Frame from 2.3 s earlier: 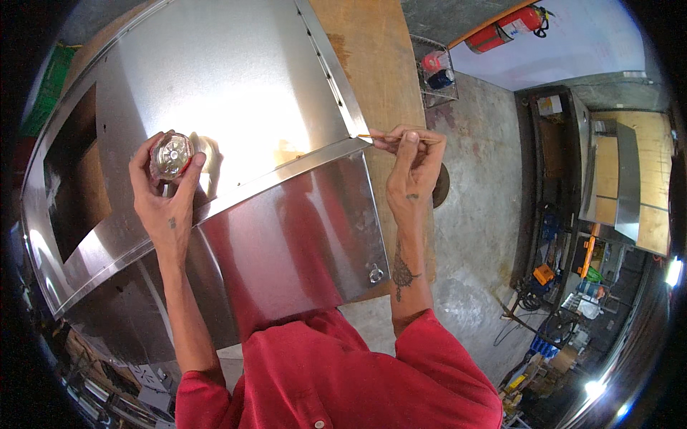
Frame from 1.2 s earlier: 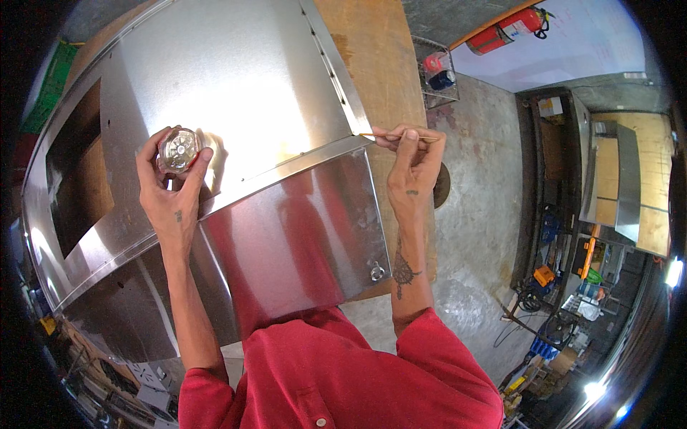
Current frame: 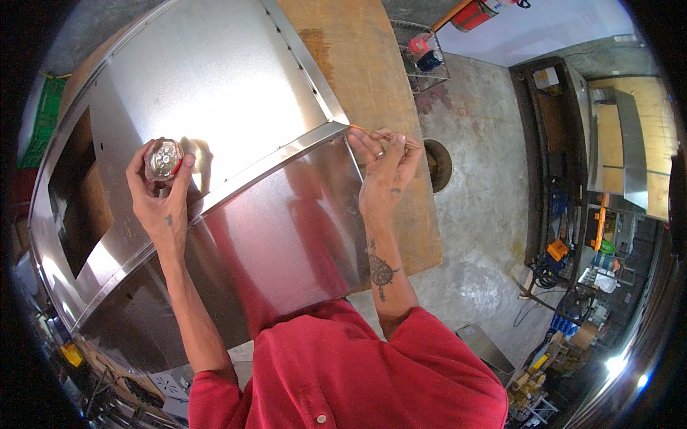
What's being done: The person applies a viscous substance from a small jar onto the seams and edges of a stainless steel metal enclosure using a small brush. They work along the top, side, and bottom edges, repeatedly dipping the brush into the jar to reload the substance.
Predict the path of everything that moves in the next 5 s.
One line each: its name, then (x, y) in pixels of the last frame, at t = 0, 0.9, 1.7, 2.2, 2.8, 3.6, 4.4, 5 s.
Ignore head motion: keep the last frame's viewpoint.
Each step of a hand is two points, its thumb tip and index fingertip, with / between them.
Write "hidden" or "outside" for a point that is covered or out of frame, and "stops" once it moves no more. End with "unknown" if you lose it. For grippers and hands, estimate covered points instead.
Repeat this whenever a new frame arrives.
small glass jar: (163, 161) (165, 160) (167, 160) (181, 168) (206, 241) (92, 230) (99, 227) (101, 240)
small thin brush: (371, 133) (371, 134) (372, 133) (379, 140) (234, 238) hidden (99, 217) (104, 220)
stainless steel enclosure: (199, 175) (199, 175) (199, 175) (199, 175) (199, 175) (199, 175) (180, 183) (185, 203)
left hand: (187, 162)/(153, 146) (189, 161)/(155, 145) (190, 162)/(156, 144) (209, 171)/(170, 147) (232, 243)/(186, 219) (99, 218)/(84, 222) (105, 215)/(90, 221) (112, 227)/(87, 229)
right hand: (399, 136)/(393, 135) (398, 137)/(392, 134) (398, 137)/(391, 135) (416, 146)/(408, 144) (235, 243)/(236, 209) (258, 138)/(266, 133) (239, 191)/(266, 150) (268, 218)/(292, 185)

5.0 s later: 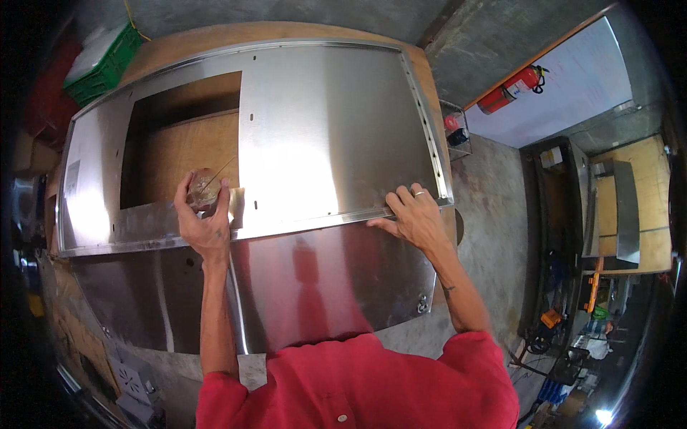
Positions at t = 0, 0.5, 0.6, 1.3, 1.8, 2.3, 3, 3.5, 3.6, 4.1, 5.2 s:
small glass jar: (203, 190) (187, 165) (178, 158) (166, 310) (304, 418) (363, 401) (398, 373) (351, 357) (339, 347) (305, 306) (325, 279)
small thin brush: (218, 173) hidden hidden hidden (318, 402) (388, 405) (427, 377) (428, 314) (423, 309) (403, 310) (402, 320)
stainless steel enclosure: (260, 204) (253, 191) (249, 192) (241, 265) (335, 369) stops
left hand: (225, 183)/(190, 172) (206, 164)/(176, 149) (201, 158)/(171, 142) (193, 311)/(154, 289) (325, 412)/(293, 410) (381, 399)/(351, 398) (406, 369)/(387, 374) (373, 348)/(335, 354) (361, 339)/(320, 345) (338, 297)/(285, 301) (351, 272)/(306, 274)
right hand: (370, 222)/(394, 201) (352, 242)/(385, 224) (345, 246)/(381, 228) (296, 301)/(338, 283) (367, 403)/(364, 390) (388, 407)/(387, 401) (429, 378)/(430, 372) (447, 295)/(437, 296) (434, 291)/(426, 292) (407, 295)/(406, 295) (399, 314)/(400, 308)

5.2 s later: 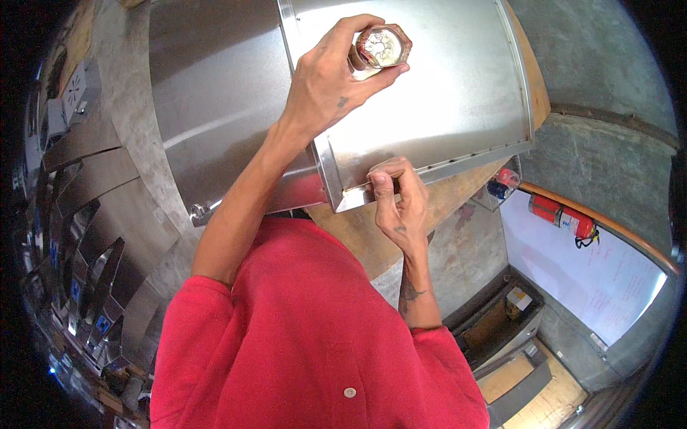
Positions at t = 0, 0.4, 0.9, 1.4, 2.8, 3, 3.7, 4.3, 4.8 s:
small thin brush: (364, 184) (364, 184) (396, 176) (422, 67) (365, 191) (365, 188) (409, 137) (454, 86) (397, 175)
left hand: (399, 73)/(380, 24) (398, 75)/(380, 24) (399, 79)/(382, 27) (395, 86)/(387, 37) (400, 84)/(388, 33) (400, 80)/(388, 30) (395, 84)/(388, 36) (391, 86)/(388, 36) (396, 81)/(389, 31)
right hand: (371, 173)/(374, 174) (372, 173)/(375, 174) (421, 161)/(414, 166) (432, 72)/(434, 69) (377, 181)/(380, 184) (377, 178)/(380, 181) (468, 108)/(462, 109) (487, 93)/(479, 92) (420, 155)/(416, 161)

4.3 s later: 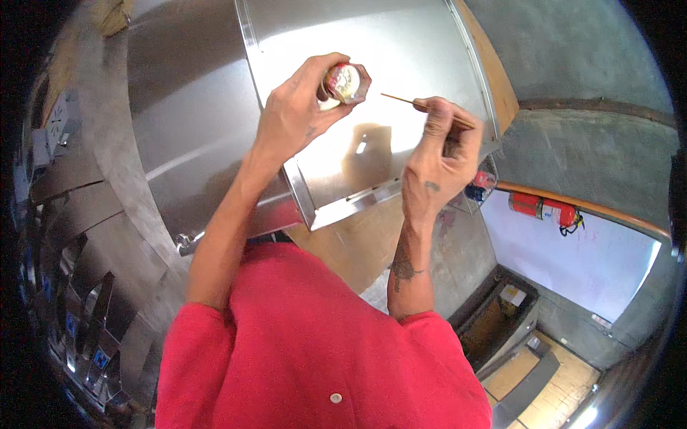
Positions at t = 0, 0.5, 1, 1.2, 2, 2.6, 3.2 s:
small thin brush: (408, 101) (366, 190) (366, 190) (365, 190) (365, 192) (391, 105) (415, 113)
right hand: (439, 103)/(432, 102) (386, 169)/(383, 175) (373, 175)/(374, 178) (372, 175)/(374, 178) (373, 175)/(374, 178) (417, 102)/(417, 104) (441, 111)/(442, 108)

